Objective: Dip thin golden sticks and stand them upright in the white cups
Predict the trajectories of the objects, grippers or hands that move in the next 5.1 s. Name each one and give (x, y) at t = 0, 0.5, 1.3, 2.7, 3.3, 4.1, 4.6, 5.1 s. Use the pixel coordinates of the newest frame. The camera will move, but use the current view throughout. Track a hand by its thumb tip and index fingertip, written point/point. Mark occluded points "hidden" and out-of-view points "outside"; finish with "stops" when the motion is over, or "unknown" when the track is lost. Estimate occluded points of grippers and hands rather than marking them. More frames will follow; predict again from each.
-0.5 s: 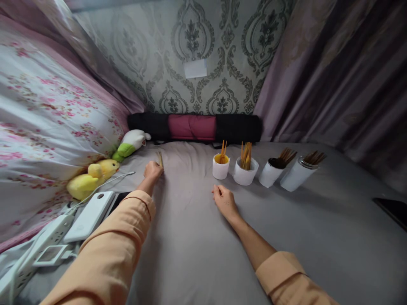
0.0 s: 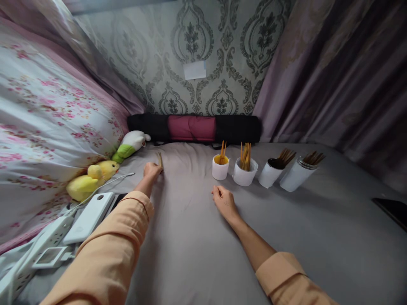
thin golden stick: (160, 160) (163, 161) (168, 164) (193, 181) (197, 177) (209, 182) stops

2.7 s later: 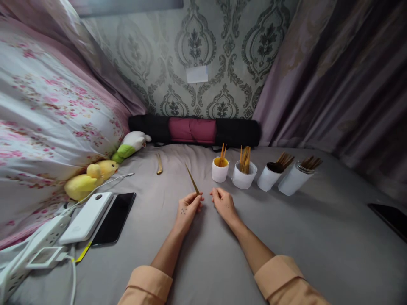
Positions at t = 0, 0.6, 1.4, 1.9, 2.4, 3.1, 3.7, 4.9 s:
thin golden stick: (193, 182) (197, 179) (209, 184) (211, 183) (211, 183) (214, 181) (214, 182) (216, 187)
left hand: (203, 196)/(204, 193) (203, 201)/(206, 197) (204, 206)/(211, 201) (205, 206)/(211, 203) (206, 206)/(211, 204) stops
right hand: (213, 189)/(210, 195) (212, 189)/(208, 193) (211, 189)/(206, 192) (209, 191)/(207, 191) (209, 191)/(207, 192) (210, 191)/(207, 192) (211, 191)/(207, 190) (219, 185)/(214, 185)

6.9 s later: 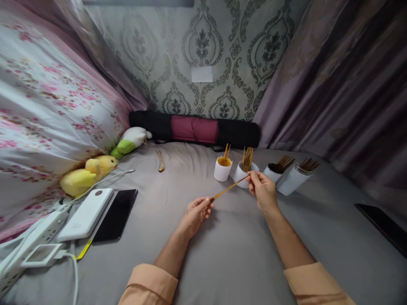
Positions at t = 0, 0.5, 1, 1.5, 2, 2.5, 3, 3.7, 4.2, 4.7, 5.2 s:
thin golden stick: (230, 187) (247, 176) (256, 145) (239, 142) (229, 149) (225, 153) (224, 155) (225, 155) (227, 155) (227, 155) hidden
right hand: (252, 171)/(248, 174) (274, 157)/(270, 160) (281, 122)/(275, 126) (251, 120)/(250, 124) (236, 132)/(234, 135) (228, 141)/(225, 144) (226, 143)/(223, 146) (226, 144)/(225, 142) (231, 142)/(229, 141) (236, 146)/(233, 148) (234, 161)/(230, 166)

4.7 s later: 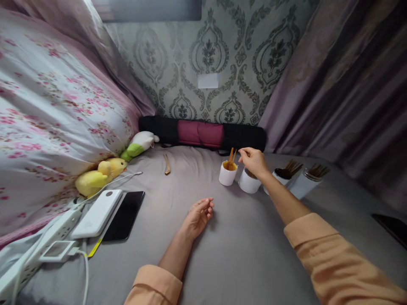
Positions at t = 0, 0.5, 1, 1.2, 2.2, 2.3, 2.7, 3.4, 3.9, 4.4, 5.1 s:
left hand: (210, 200)/(212, 199) (210, 201)/(212, 200) (210, 201)/(212, 200) (210, 201)/(211, 200) (195, 181)/(192, 182) (193, 180)/(190, 180) (183, 175)/(182, 176) (169, 169)/(168, 170) stops
right hand: (242, 151)/(238, 152) (239, 165)/(236, 171) (227, 179)/(224, 186) (224, 184)/(220, 192) (224, 189)/(219, 197) stops

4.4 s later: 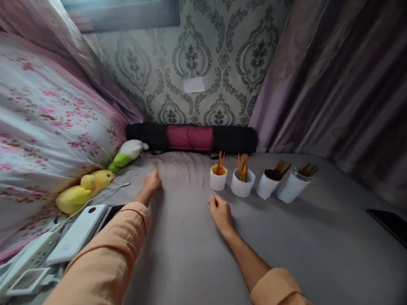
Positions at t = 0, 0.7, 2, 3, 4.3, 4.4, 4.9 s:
thin golden stick: (157, 169) (157, 169) (157, 169) hidden (163, 170) (164, 171) (173, 177)

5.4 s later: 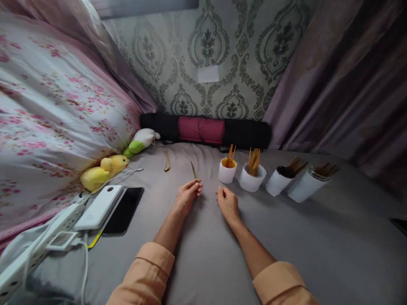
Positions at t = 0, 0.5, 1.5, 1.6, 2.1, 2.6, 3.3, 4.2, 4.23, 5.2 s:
thin golden stick: (194, 171) (197, 178) (210, 176) (213, 175) (218, 183) (219, 184) (220, 184) (220, 186) (220, 185) (223, 188)
left hand: (200, 184)/(200, 181) (206, 194)/(207, 191) (207, 201)/(212, 197) (207, 202)/(213, 197) (207, 205)/(214, 199) (208, 205)/(213, 200) (210, 206)/(214, 201) (214, 207)/(215, 201) (214, 207)/(215, 201) (215, 209)/(217, 204)
right hand: (220, 188)/(216, 194) (219, 187)/(215, 193) (218, 186)/(213, 188) (218, 186)/(213, 188) (221, 184)/(215, 186) (219, 185)/(215, 187) (219, 186)/(216, 187) (220, 186)/(216, 186) (220, 186)/(216, 187) (228, 179)/(224, 180)

